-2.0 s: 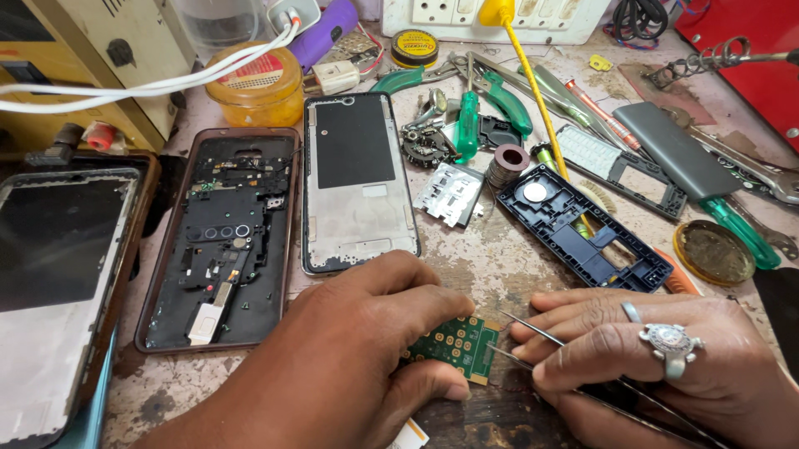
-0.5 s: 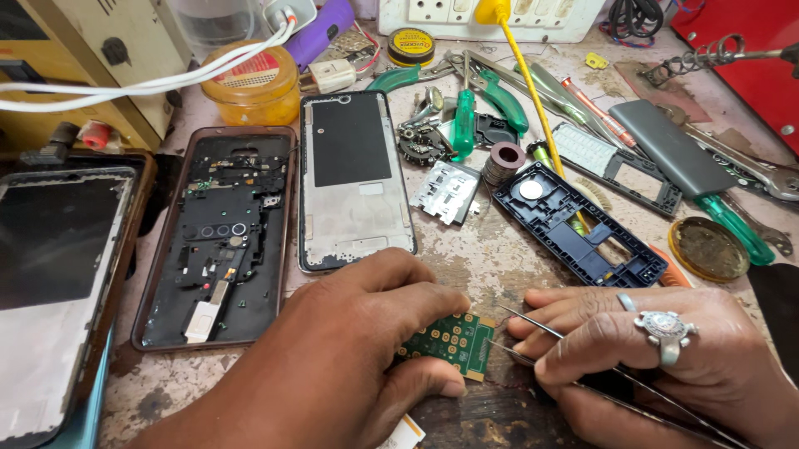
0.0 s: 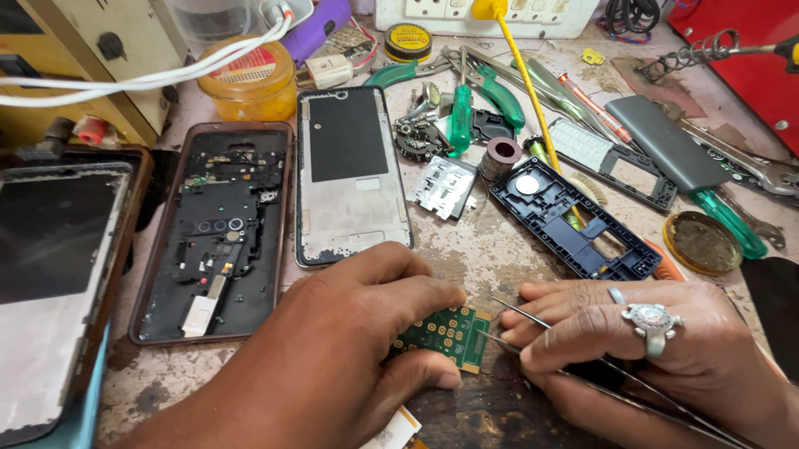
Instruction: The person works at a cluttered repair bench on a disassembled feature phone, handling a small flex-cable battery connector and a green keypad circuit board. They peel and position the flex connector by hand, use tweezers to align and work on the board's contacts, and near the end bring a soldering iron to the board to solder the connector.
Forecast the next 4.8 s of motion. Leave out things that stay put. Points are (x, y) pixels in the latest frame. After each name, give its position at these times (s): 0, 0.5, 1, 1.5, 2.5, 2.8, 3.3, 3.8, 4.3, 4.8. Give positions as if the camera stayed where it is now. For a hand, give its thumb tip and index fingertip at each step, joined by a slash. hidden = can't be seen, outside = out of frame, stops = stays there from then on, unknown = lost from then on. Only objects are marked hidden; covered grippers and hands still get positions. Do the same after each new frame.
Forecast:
right hand: (551, 381)/(548, 363) (550, 382)/(550, 368) (548, 384)/(549, 376) (550, 382)/(548, 372) (551, 383)/(556, 377) (548, 382)/(548, 374) (549, 383)/(552, 377) stops

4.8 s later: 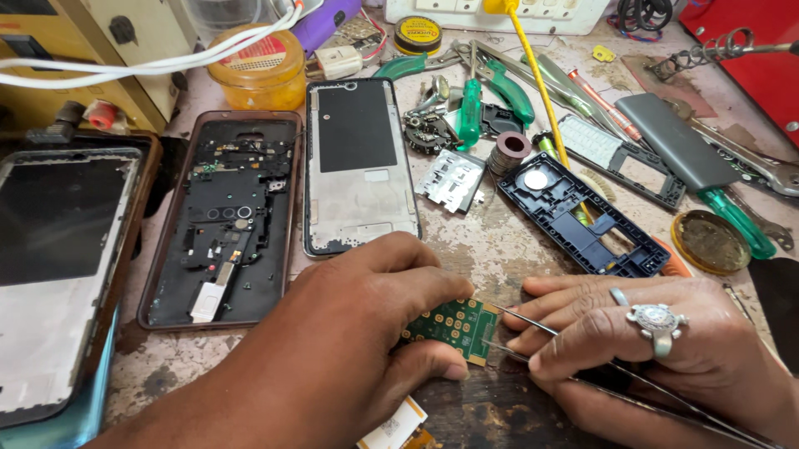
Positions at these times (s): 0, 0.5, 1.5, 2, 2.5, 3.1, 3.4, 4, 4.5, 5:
green keypad circuit board: (449, 327) (450, 326) (451, 327) (448, 326) (448, 329) (432, 324) (408, 303) (426, 307) (430, 315) (436, 324)
metal tweezers: (627, 380) (629, 383) (626, 382) (628, 381) (631, 373) (664, 374) (557, 253) (485, 264) stops
orange and white toothbrush: (670, 256) (670, 256) (670, 256) (670, 256) (670, 256) (670, 256) (662, 264) (652, 273) (663, 247) (736, 191)
dark blue phone housing: (583, 218) (583, 218) (583, 218) (583, 218) (583, 218) (583, 218) (572, 215) (583, 251) stops
left hand: (459, 371)/(465, 295) (459, 372)/(464, 297) (462, 373)/(463, 298) (459, 374)/(462, 297) (462, 377)/(462, 297) (452, 366)/(448, 290) (441, 342)/(424, 276) (454, 351)/(437, 288) (457, 358)/(446, 289) (469, 368)/(457, 296)
right hand: (550, 381)/(555, 375) (551, 384)/(555, 378) (553, 385)/(554, 377) (549, 383)/(552, 378) (562, 375)/(559, 365) (528, 321)/(519, 290) (539, 299)/(585, 303) (599, 213)/(613, 203) (625, 176)/(634, 173) (701, 137)/(717, 134)

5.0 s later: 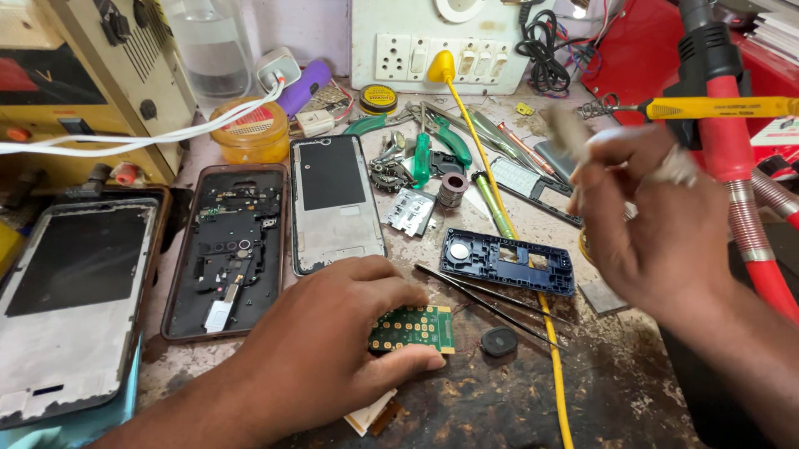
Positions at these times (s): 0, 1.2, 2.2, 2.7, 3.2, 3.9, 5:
orange and white toothbrush: (618, 206) (542, 305) (541, 304) (551, 299) (528, 322) (552, 299) (566, 301)
left hand: (436, 363)/(424, 306) (430, 378)/(412, 321) (430, 377)/(409, 320) (431, 379)/(418, 310) (420, 376)/(407, 314) (424, 365)/(412, 305) (426, 369)/(420, 305)
right hand: (590, 168)/(601, 166) (490, 322)/(477, 296) (486, 319)/(475, 295) (496, 313)/(491, 287) (482, 314)/(455, 265) (496, 314)/(466, 277) (497, 336)/(468, 316)

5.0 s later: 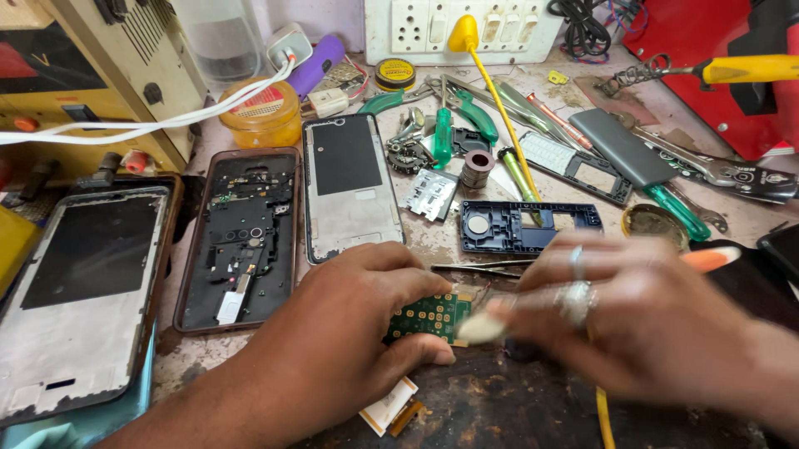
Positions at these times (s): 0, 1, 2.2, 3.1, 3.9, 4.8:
metal tweezers: (493, 267) (493, 267) (527, 280) (501, 398) (663, 183) (622, 311)
orange and white toothbrush: (605, 291) (612, 264) (655, 225) stops
right hand: (526, 328)/(494, 307) (517, 310)/(497, 282) (542, 304)/(533, 274) (510, 347)/(476, 331) (642, 217)/(641, 200) (517, 337)/(519, 312)

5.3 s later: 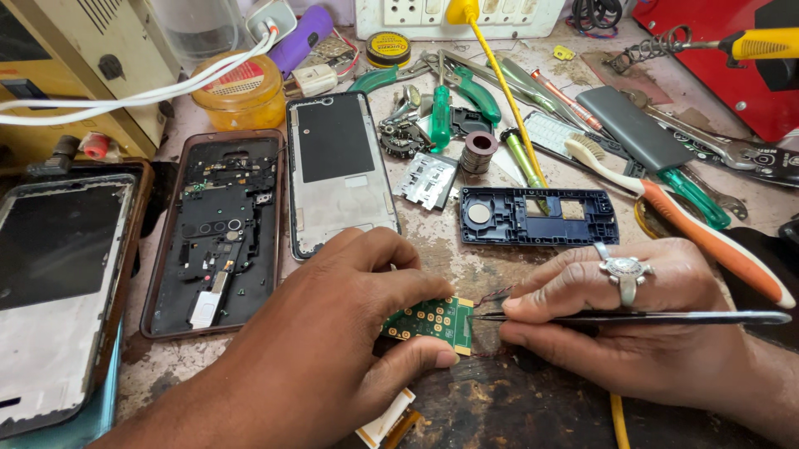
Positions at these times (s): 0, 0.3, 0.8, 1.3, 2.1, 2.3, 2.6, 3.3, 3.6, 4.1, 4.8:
metal tweezers: (630, 318) (632, 316) (640, 330) (646, 349) (634, 347) (631, 349) (635, 348) (637, 345) (640, 347) (636, 357) (633, 354)
right hand: (523, 342)/(527, 313) (519, 341)/(526, 311) (516, 338)/(535, 324) (512, 358)/(543, 339) (532, 351)/(541, 319) (523, 362)/(531, 321) (525, 357)/(517, 314) (525, 350)/(519, 322) (522, 355)/(515, 316) (519, 370)/(511, 337) (534, 365)/(528, 335)

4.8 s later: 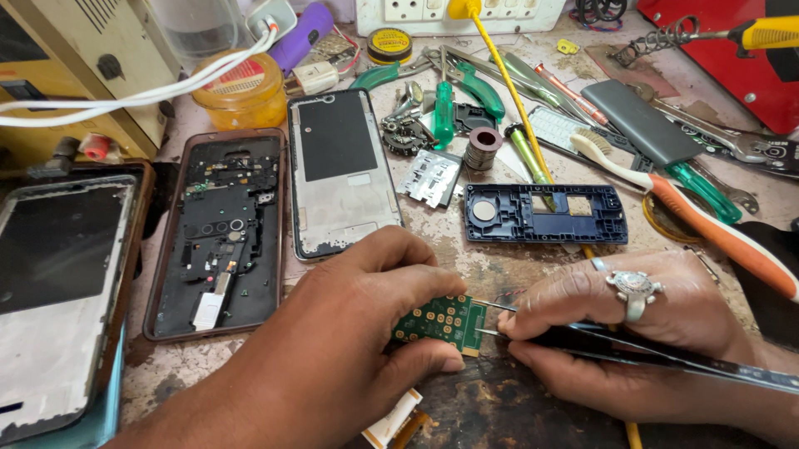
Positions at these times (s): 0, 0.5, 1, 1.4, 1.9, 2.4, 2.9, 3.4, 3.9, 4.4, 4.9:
right hand: (542, 364)/(535, 333) (533, 357)/(528, 327) (526, 353)/(523, 332) (530, 352)/(531, 329) (531, 348)/(530, 329) (524, 351)/(525, 330) (525, 356)/(524, 339) (525, 357)/(526, 345) (522, 359)/(520, 334) (523, 352)/(526, 335) (519, 349)/(518, 332)

